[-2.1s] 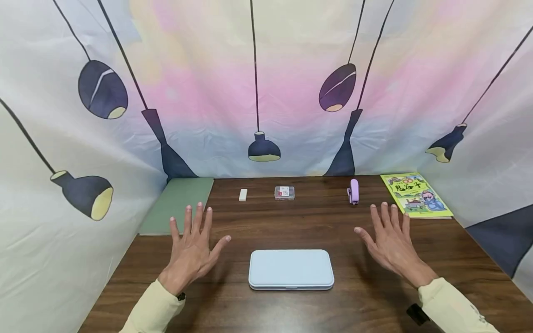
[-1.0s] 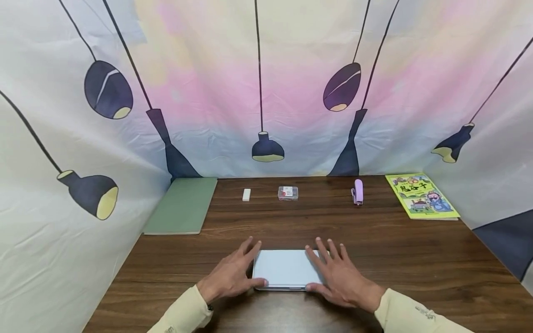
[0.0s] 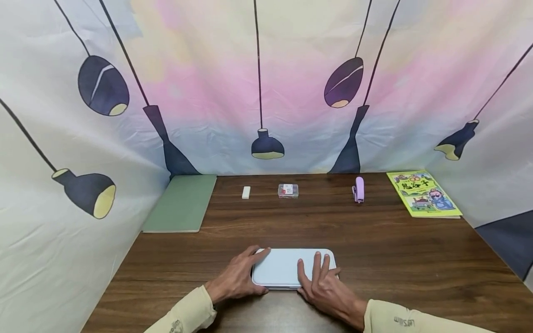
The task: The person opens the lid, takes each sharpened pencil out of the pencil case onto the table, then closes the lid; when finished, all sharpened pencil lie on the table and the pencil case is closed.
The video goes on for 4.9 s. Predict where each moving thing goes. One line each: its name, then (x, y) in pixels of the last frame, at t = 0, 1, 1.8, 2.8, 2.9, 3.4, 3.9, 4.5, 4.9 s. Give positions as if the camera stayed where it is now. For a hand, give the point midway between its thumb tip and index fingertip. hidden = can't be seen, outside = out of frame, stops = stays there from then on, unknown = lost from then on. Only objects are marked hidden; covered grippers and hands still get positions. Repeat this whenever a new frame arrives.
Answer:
light blue pencil case: (293, 268) (293, 267) (294, 259) (295, 251) stops
left hand: (263, 271) (263, 270) (252, 257) stops
right hand: (294, 277) (299, 274) (313, 241) (316, 215) (316, 214) (320, 220) (309, 255) (306, 270) (306, 269)

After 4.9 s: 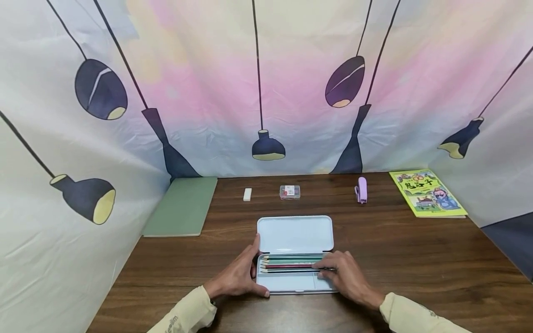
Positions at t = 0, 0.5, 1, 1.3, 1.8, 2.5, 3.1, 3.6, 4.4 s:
dark blue pencil: (298, 271) (300, 263) (344, 250) (369, 252) (376, 258) stops
right hand: (310, 273) (318, 264) (357, 254) (380, 257) (386, 263) (386, 264) (378, 257) (348, 246) (311, 258)

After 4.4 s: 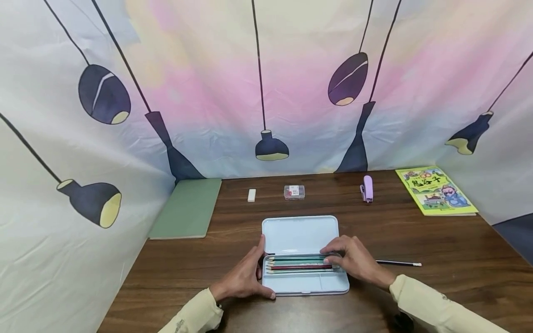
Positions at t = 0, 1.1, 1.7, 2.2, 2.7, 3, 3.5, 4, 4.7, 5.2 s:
green pencil: (301, 260) (302, 261) (317, 249) (349, 243) (382, 253) (392, 263) (391, 270) (389, 264) (385, 262) (385, 262)
right hand: (317, 259) (315, 263) (332, 251) (363, 248) (396, 259) (405, 270) (406, 275) (403, 272) (383, 254) (332, 256)

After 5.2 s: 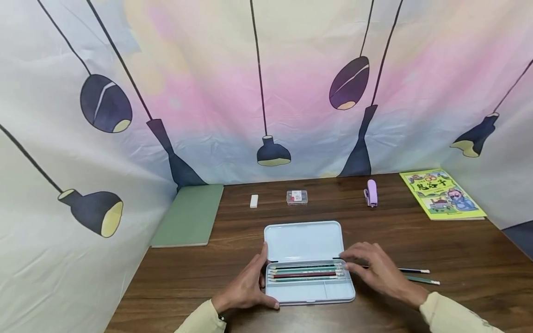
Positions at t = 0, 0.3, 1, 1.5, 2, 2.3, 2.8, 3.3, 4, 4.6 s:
red pencil: (306, 275) (306, 275) (306, 275) (306, 276) (308, 271) (311, 263) (344, 255) (383, 257) (397, 277) (399, 282)
right hand: (337, 263) (320, 269) (317, 275) (316, 275) (320, 266) (329, 259) (360, 255) (399, 260) (413, 280) (415, 287)

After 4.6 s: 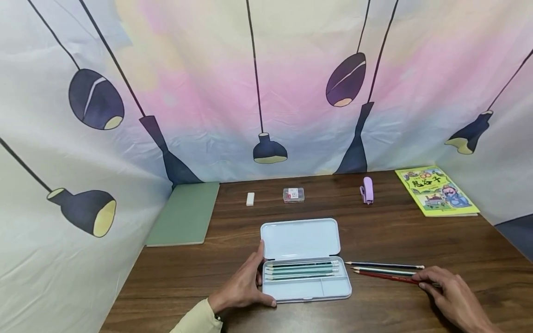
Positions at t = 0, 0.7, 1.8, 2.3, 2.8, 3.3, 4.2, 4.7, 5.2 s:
green pencil: hidden hidden (301, 272) (301, 272) (301, 277) (303, 275) (324, 256) (363, 257) (397, 275)
right hand: (411, 283) (362, 265) (317, 273) (317, 276) (318, 278) (321, 276) (341, 258) (378, 259) (411, 278)

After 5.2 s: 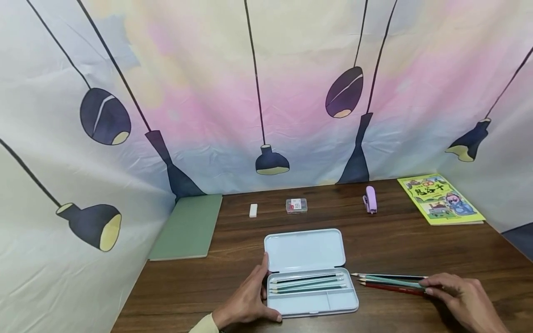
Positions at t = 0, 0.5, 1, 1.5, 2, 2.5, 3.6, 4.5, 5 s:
green pencil: (401, 284) (405, 295) (404, 296) (414, 304) stops
black pencil: (307, 278) (307, 278) (307, 278) (307, 278) (307, 278) (307, 278) (309, 286) (315, 276) (328, 267)
right hand: (418, 288) (425, 302) (423, 301) (398, 275) (329, 260) (316, 282) (318, 290) (323, 275) (338, 268)

